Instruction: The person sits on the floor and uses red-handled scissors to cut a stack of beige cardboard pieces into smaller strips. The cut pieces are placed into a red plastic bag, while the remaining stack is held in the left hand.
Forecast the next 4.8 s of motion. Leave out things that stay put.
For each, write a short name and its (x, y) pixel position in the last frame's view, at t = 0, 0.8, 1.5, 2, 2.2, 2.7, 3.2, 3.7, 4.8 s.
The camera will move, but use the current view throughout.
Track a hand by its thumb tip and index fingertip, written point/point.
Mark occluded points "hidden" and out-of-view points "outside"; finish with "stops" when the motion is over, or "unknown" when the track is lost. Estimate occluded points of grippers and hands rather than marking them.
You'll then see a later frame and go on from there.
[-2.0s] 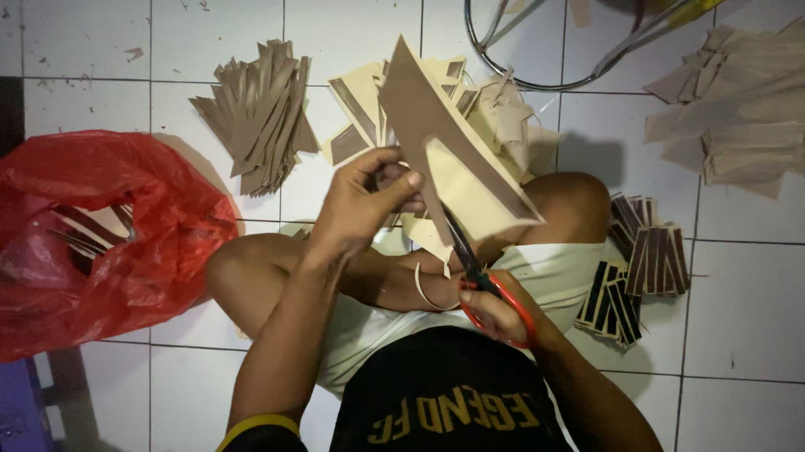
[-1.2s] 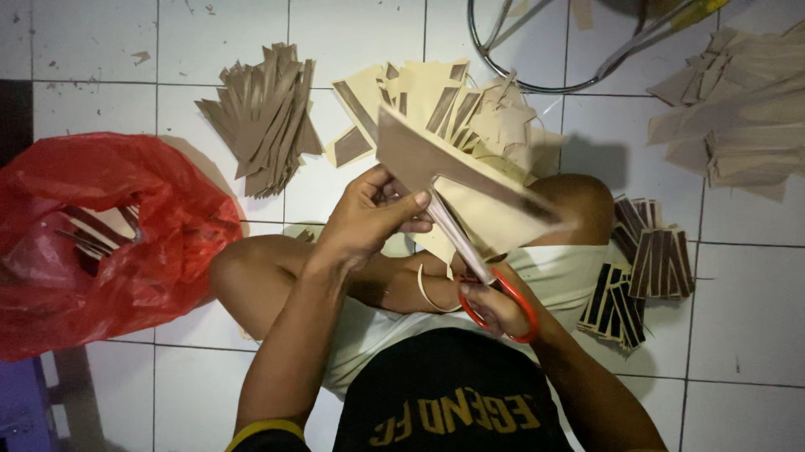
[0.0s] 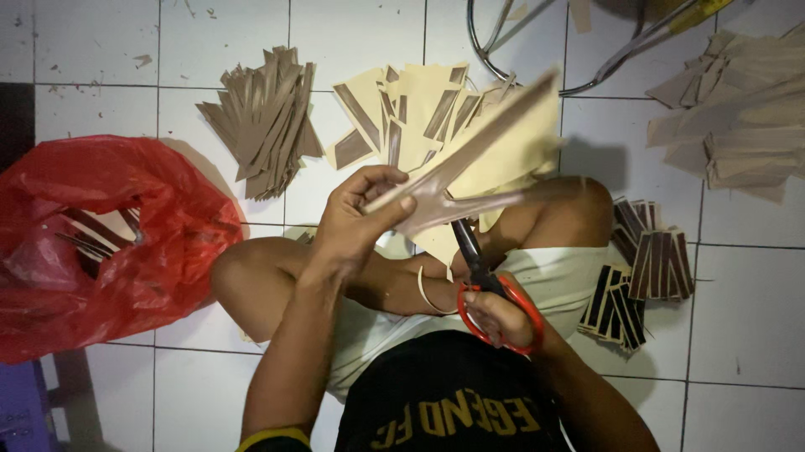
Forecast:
red-handled scissors: (482, 275) (481, 280) (479, 263) (482, 265) (477, 272) (479, 268) (487, 264) (498, 272) (474, 277)
brown V-shaped piece on beige backing: (455, 180) (460, 194) (459, 206) (463, 240) (458, 253) (461, 278) (472, 297) (415, 297) (420, 109)
left hand: (414, 203)/(408, 170) (442, 208)/(442, 182) (445, 209)/(428, 156) (450, 213)/(438, 161) (434, 188)/(424, 150) (452, 193)/(446, 169) (459, 205)/(454, 187) (463, 224)/(470, 215) (433, 195)/(430, 177)
right hand: (470, 293)/(483, 318) (471, 299)/(471, 309) (465, 277)/(465, 306) (469, 276)/(456, 296) (467, 288)/(457, 308) (464, 285)/(450, 295) (472, 286)/(460, 297) (483, 289)/(485, 298) (463, 294)/(456, 297)

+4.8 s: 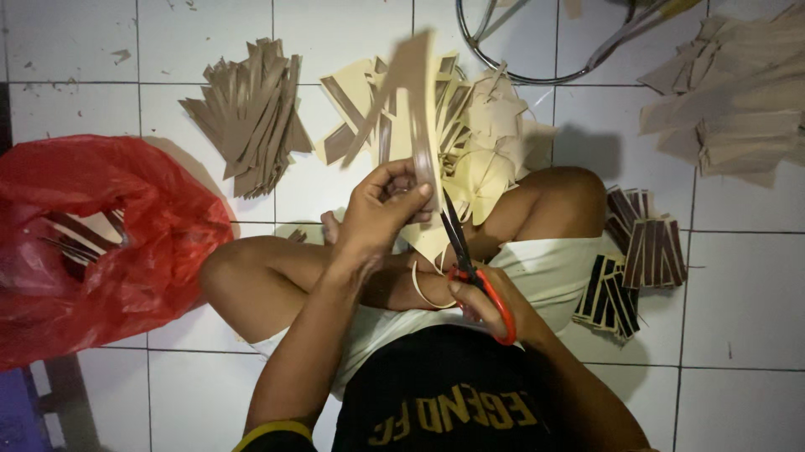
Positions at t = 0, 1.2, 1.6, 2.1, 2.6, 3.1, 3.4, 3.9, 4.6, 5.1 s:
red-handled scissors: (468, 270) (475, 259) (474, 263) (483, 273) (480, 273) (483, 264) (479, 262) (483, 257) (554, 250) (540, 256)
brown V-shaped piece on beige backing: (410, 100) (416, 117) (417, 139) (406, 163) (415, 177) (425, 196) (440, 218) (450, 234) (260, 137) (256, 134)
brown V-shaped piece on beige backing: (387, 147) (387, 147) (387, 147) (387, 147) (387, 147) (387, 147) (387, 147) (387, 147) (387, 147) (371, 149)
left hand: (425, 189)/(421, 170) (439, 197)/(426, 155) (442, 196)/(428, 148) (398, 162)/(404, 143) (422, 184)/(418, 156) (433, 197)/(426, 162) (435, 195)/(428, 160) (456, 205)/(451, 165) (232, 143)/(217, 125) (404, 176)/(366, 160)
right hand: (458, 287)/(451, 291) (462, 273)/(462, 285) (458, 280)/(458, 303) (464, 287)/(470, 310) (466, 290)/(464, 303) (472, 277)/(467, 301) (471, 276)/(459, 287) (473, 273)/(464, 292) (537, 250)/(536, 286) (537, 252)/(523, 269)

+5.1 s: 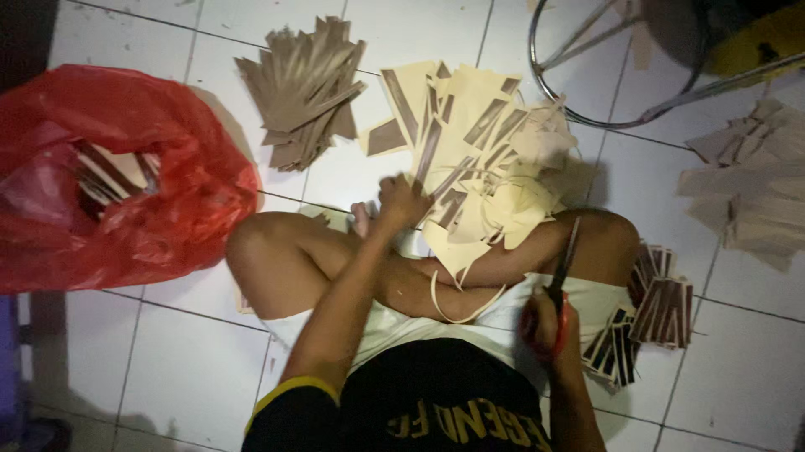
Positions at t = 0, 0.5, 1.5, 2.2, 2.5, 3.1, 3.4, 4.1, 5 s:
red-handled scissors: (555, 291) (539, 290) (507, 290) (499, 293) (500, 277) (502, 280) (509, 275) (523, 261) (531, 296)
brown V-shaped piece on beige backing: (431, 153) (443, 147) (471, 151) (472, 175) (481, 179) (487, 191) (493, 214) (496, 248) (453, 218)
left hand: (440, 184)/(405, 159) (452, 187)/(435, 172) (479, 217)/(485, 204) (476, 199)/(472, 195) (485, 210)/(469, 212) (492, 217)/(479, 218) (493, 237)/(487, 228) (489, 270)/(489, 251) (403, 224)/(434, 214)
right hand: (553, 286)/(535, 300) (521, 291)/(519, 310) (496, 306)/(488, 323) (491, 306)/(490, 329) (512, 285)/(484, 314) (512, 282)/(487, 326) (518, 277)/(490, 309) (523, 266)/(498, 299) (522, 305)/(531, 335)

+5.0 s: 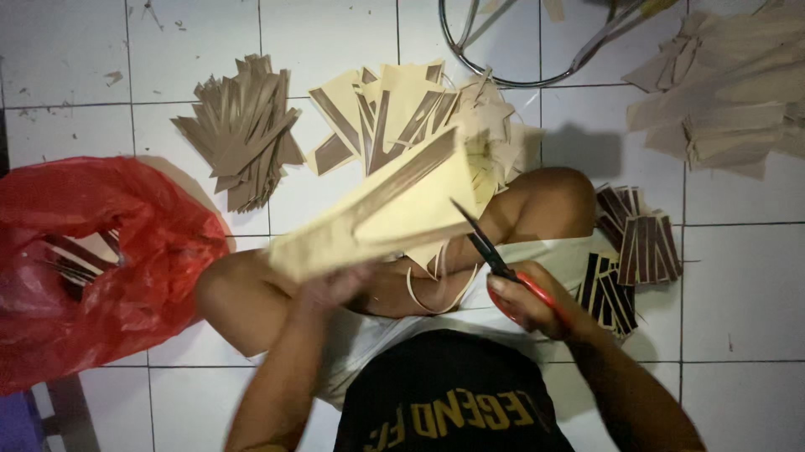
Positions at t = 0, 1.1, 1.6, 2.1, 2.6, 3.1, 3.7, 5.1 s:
red-handled scissors: (502, 269) (471, 285) (468, 279) (470, 281) (467, 276) (469, 270) (481, 284) (475, 267)
brown V-shaped piece on beige backing: (377, 216) (408, 156) (421, 179) (425, 185) (427, 184) (441, 170) (428, 198) (449, 238)
left hand: (355, 233)/(390, 214) (391, 181)/(392, 176) (395, 190)/(397, 190) (398, 196)/(401, 188) (387, 193)/(382, 182) (409, 204)/(413, 196) (406, 223)/(410, 199) (416, 207)/(394, 159)
right hand: (494, 280)/(513, 307) (468, 296)/(486, 324) (461, 292)/(474, 316) (456, 288)/(471, 313) (464, 293)/(463, 304) (466, 283)/(476, 311) (479, 301)/(499, 322) (472, 282)/(458, 302)

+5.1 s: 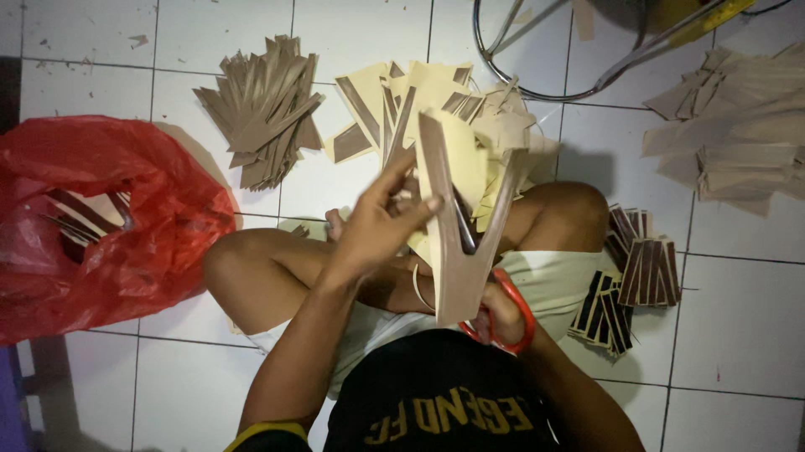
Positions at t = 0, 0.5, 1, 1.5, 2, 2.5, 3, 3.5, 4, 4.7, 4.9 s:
brown V-shaped piece on beige backing: (462, 239) (462, 265) (426, 284) (402, 306) (365, 66) (382, 106) (391, 118) (412, 145) (418, 191) (433, 215) (438, 231)
left hand: (434, 204)/(415, 155) (439, 202)/(423, 158) (443, 201)/(442, 187) (462, 233)/(461, 230) (378, 174)/(377, 164) (432, 207)/(431, 195) (426, 189)/(414, 156) (430, 193)/(419, 155) (390, 178)/(409, 167) (426, 194)/(418, 156) (432, 205)/(426, 167)
right hand: (476, 286)/(459, 305) (470, 274)/(446, 281) (472, 278)/(472, 304) (478, 283)/(471, 280) (469, 279)/(473, 294) (458, 286)/(469, 314) (463, 293)/(464, 305) (469, 290)/(469, 307) (479, 294)/(480, 322) (477, 288)/(467, 314) (471, 287)/(462, 314)

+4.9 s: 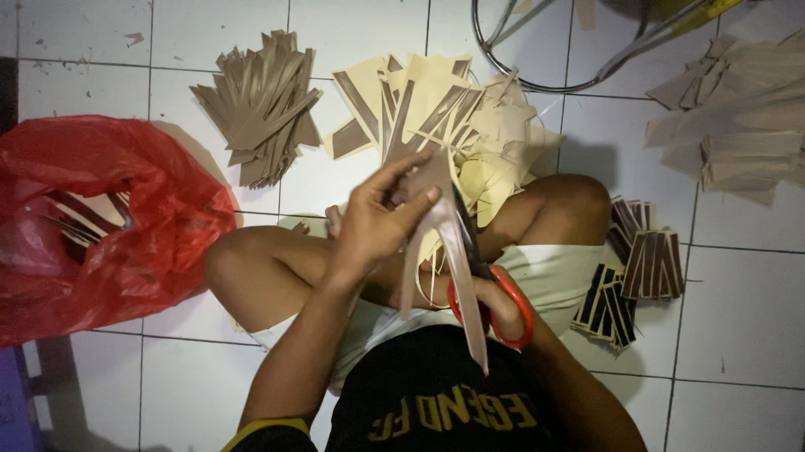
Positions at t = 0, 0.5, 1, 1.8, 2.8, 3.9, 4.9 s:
red-handled scissors: (479, 266) (493, 260) (539, 247) (523, 271) (477, 268) (480, 275) (479, 260)
brown V-shaped piece on beige backing: (439, 226) (462, 249) (370, 182) (269, 118) hidden hidden hidden
brown V-shaped piece on wide beige backing: (404, 110) (404, 110) (404, 110) (402, 107) (385, 100) (401, 155) (416, 190)
left hand: (432, 200)/(425, 162) (463, 214)/(459, 177) (330, 158)/(316, 133) (404, 154)/(380, 123) (438, 188)/(436, 174) (434, 180)/(424, 187) (429, 173)/(431, 178)
right hand: (473, 282)/(464, 309) (483, 273)/(474, 297) (529, 247)/(510, 261) (509, 272)/(502, 290) (467, 280)/(470, 303) (468, 286)/(481, 314) (473, 276)/(454, 297)

